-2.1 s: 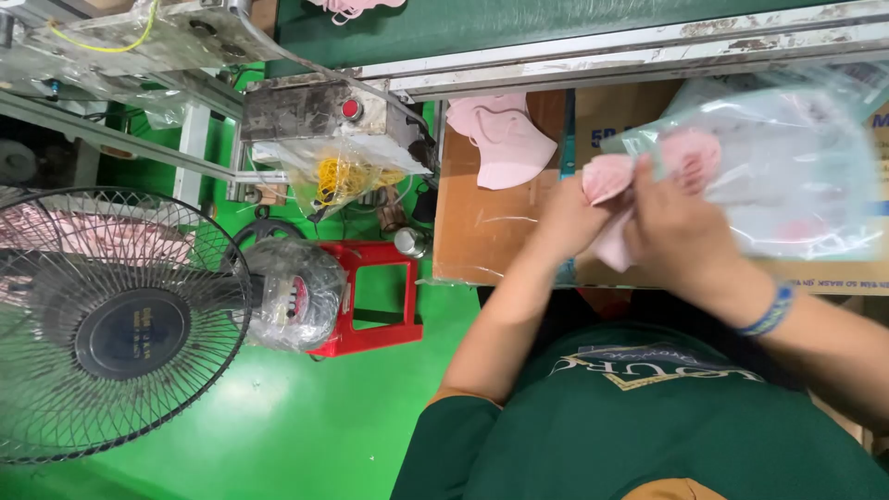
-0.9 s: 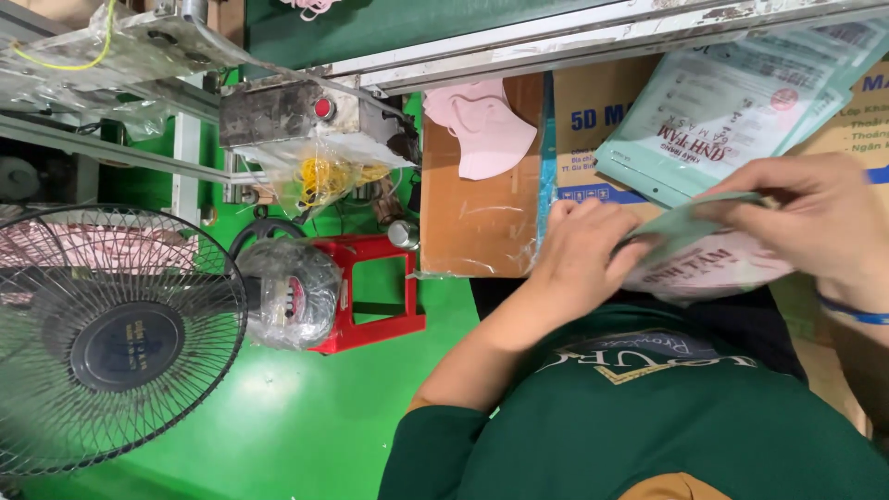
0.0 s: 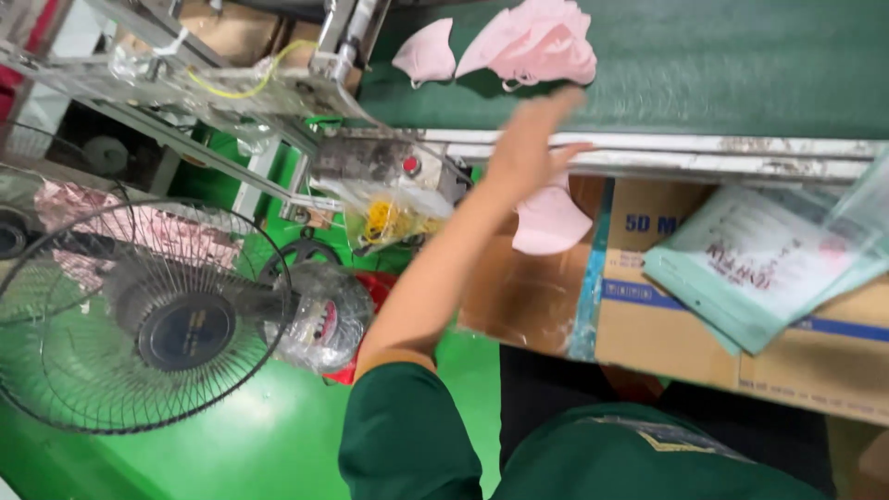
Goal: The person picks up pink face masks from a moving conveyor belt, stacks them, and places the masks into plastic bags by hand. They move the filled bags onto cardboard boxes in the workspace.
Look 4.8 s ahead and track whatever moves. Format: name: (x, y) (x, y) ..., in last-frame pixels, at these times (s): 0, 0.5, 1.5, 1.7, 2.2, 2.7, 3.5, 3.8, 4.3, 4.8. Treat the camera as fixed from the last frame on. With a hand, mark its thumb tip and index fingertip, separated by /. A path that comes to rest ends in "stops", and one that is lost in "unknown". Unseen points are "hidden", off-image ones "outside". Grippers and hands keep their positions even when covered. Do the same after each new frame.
stack of pink face masks: (535, 46) (587, 4) (656, 331) (654, 351) (679, 370) (714, 399) (704, 311) (695, 315) (769, 303) (774, 340)
teal printed plastic bag: (757, 261) (757, 261) (757, 261) (757, 261) (757, 261) (768, 271) (826, 309) (804, 284) (817, 291) (741, 401)
left hand: (588, 158)/(581, 108) (567, 40)/(574, 24) (636, 367)/(633, 282) (641, 362)/(639, 294) (627, 411)/(632, 331) (682, 398)/(719, 326) (674, 328)/(687, 303) (671, 315)/(683, 299) (706, 355)/(724, 337) (742, 434)/(746, 404)

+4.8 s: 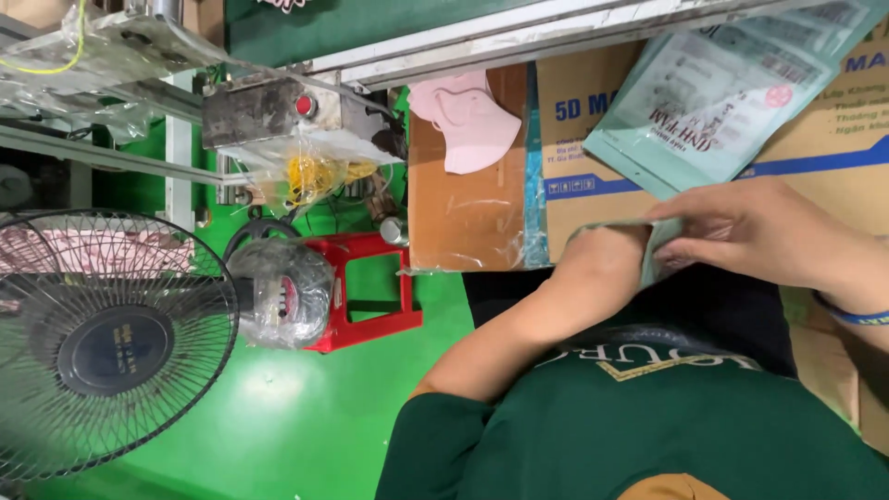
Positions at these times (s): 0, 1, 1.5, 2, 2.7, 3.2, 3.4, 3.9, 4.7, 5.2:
stack of pink face masks: (675, 176) (695, 256) hidden hidden hidden outside outside hidden hidden hidden
teal printed plastic bag: (664, 250) (707, 230) hidden hidden outside outside outside outside hidden hidden
stack of pink face masks: hidden outside outside outside outside outside (620, 50) (585, 219) (647, 210) (624, 256)
left hand: (679, 280)/(680, 250) (644, 242)/(616, 237) (590, 182)/(582, 160) (517, 219)/(502, 198) outside outside (636, 143)/(628, 94) (593, 243)/(562, 160) (579, 302)/(556, 178) (601, 253)/(627, 180)
right hand: (679, 259)/(658, 220) (746, 208)/(739, 207) unknown

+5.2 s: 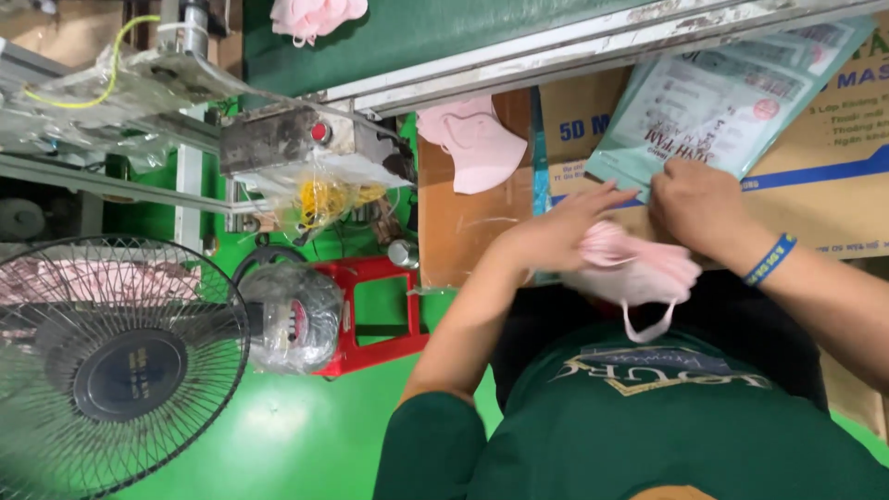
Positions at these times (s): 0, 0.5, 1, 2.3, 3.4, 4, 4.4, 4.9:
stack of pink face masks: (632, 267) (643, 271) (609, 171) (676, 291) hidden hidden hidden hidden
teal printed plastic bag: (692, 122) (698, 135) (708, 124) (674, 268) outside hidden hidden hidden
stack of pink face masks: (317, 15) (317, 15) (317, 15) (317, 15) (317, 15) (317, 15) (317, 15) outside
left hand: (609, 267)/(632, 196) (635, 266)/(654, 218) (613, 198)/(618, 171) (626, 262)/(620, 254) (555, 220)/(552, 215) (542, 211)/(537, 219) (541, 211)/(537, 215) (458, 25)/outside
right hand: (657, 203)/(667, 197) (658, 165)/(644, 156) (625, 210)/(619, 164) (714, 248)/(706, 219) (827, 138)/(812, 152) (810, 169)/(803, 183) (794, 175)/(789, 191) (774, 198)/(766, 213)

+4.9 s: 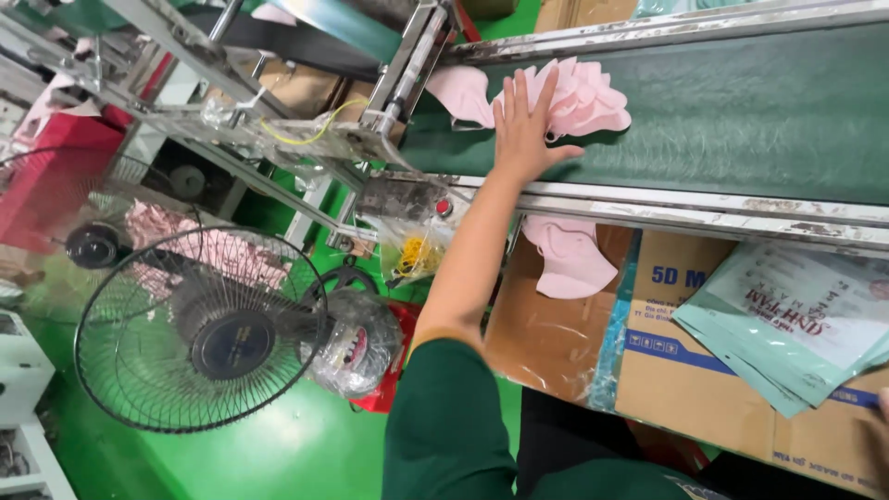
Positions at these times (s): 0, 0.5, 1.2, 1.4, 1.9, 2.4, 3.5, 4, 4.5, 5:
stack of pink face masks: (572, 100) (596, 60) (806, 378) (761, 373) (699, 364) (708, 387) (754, 434) (749, 448) (692, 361) (768, 493)
teal printed plastic bag: (785, 317) (785, 317) (785, 317) (785, 317) (785, 317) (785, 317) (804, 298) (797, 307) (847, 334) (749, 460)
left hand: (581, 143)/(548, 73) (577, 77)/(571, 69) (704, 362)/(709, 272) (692, 368)/(693, 318) (666, 373)/(666, 332) (684, 396)/(689, 331) (702, 412)/(736, 349) (734, 434)/(752, 406) (694, 340)/(699, 319) (759, 454)/(779, 429)

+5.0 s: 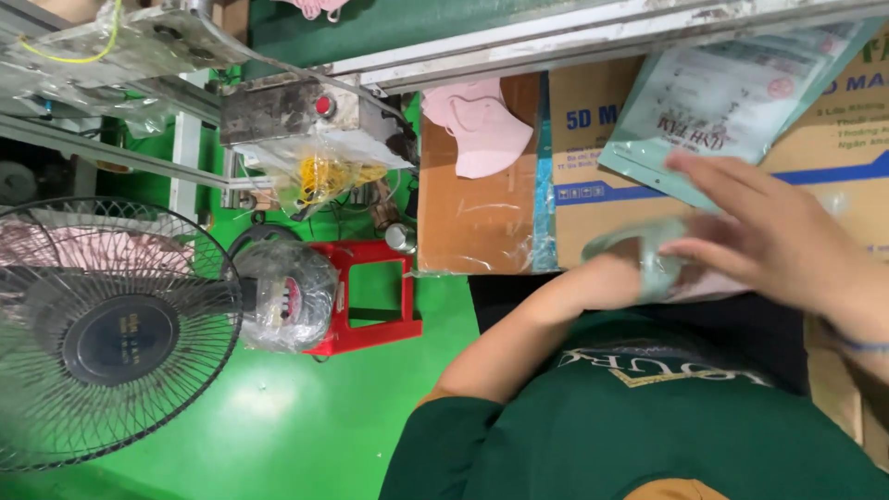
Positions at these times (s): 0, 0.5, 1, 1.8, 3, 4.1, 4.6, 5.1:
stack of pink face masks: (702, 278) (683, 276) (720, 277) (722, 280) hidden hidden hidden hidden
teal printed plastic bag: (681, 261) (691, 260) (720, 264) (714, 263) hidden hidden hidden hidden
stack of pink face masks: (313, 6) (313, 6) (313, 6) hidden outside (613, 180) (634, 198) (618, 244)
teal printed plastic bag: (702, 114) (702, 114) (702, 114) (702, 114) (702, 114) (702, 114) (702, 114) (712, 94)
left hand: (690, 260)/(703, 232) (644, 240)/(644, 211) (621, 257)/(620, 241) (652, 254)/(640, 245) outside (604, 224)/(585, 135) (610, 218)/(599, 176) (585, 233)/(593, 206)
right hand: (673, 245)/(658, 184) (690, 228)/(682, 214) (761, 217)/(757, 216) (769, 234)/(765, 228) (767, 54)/(773, 34) (634, 213)/(624, 159) (645, 221)/(641, 199) (678, 195)/(677, 182)

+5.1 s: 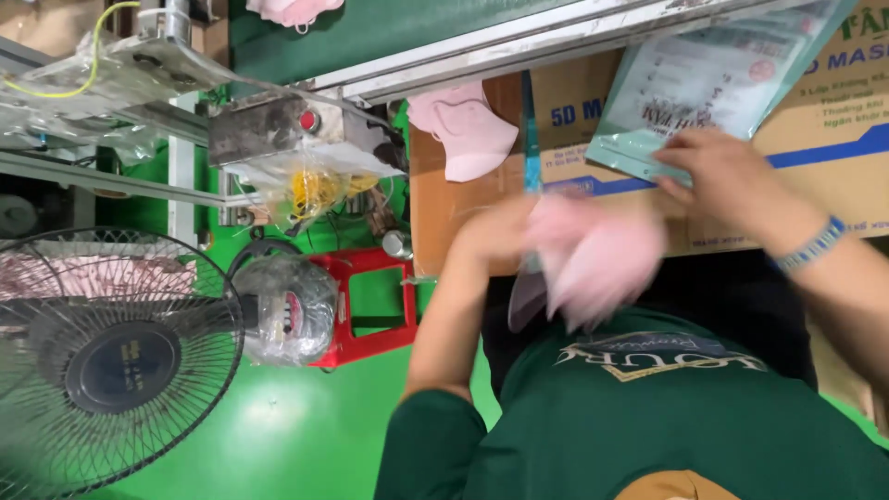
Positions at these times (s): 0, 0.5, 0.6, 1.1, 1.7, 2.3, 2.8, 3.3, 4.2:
stack of pink face masks: (594, 257) (657, 251) (659, 252) (660, 255) (681, 241) (679, 169) (715, 294) (687, 268) outside
teal printed plastic bag: (688, 97) (691, 103) (692, 107) (696, 90) (712, 94) (690, 178) (700, 285) (686, 255) outside
left hand: (570, 241)/(578, 212) (636, 252)/(650, 216) (636, 252)/(652, 221) (643, 251)/(657, 221) (643, 242)/(666, 219) (628, 197)/(655, 185) (686, 298)/(692, 288) (642, 247)/(646, 234) (589, 194)/(573, 161)
right hand: (661, 198)/(659, 186) (670, 168)/(672, 153) (670, 170)/(675, 153) (672, 150)/(665, 128) (678, 117)/(661, 123) (639, 238)/(629, 191) (689, 293)/(661, 259) (690, 236)/(674, 225) (849, 67)/outside

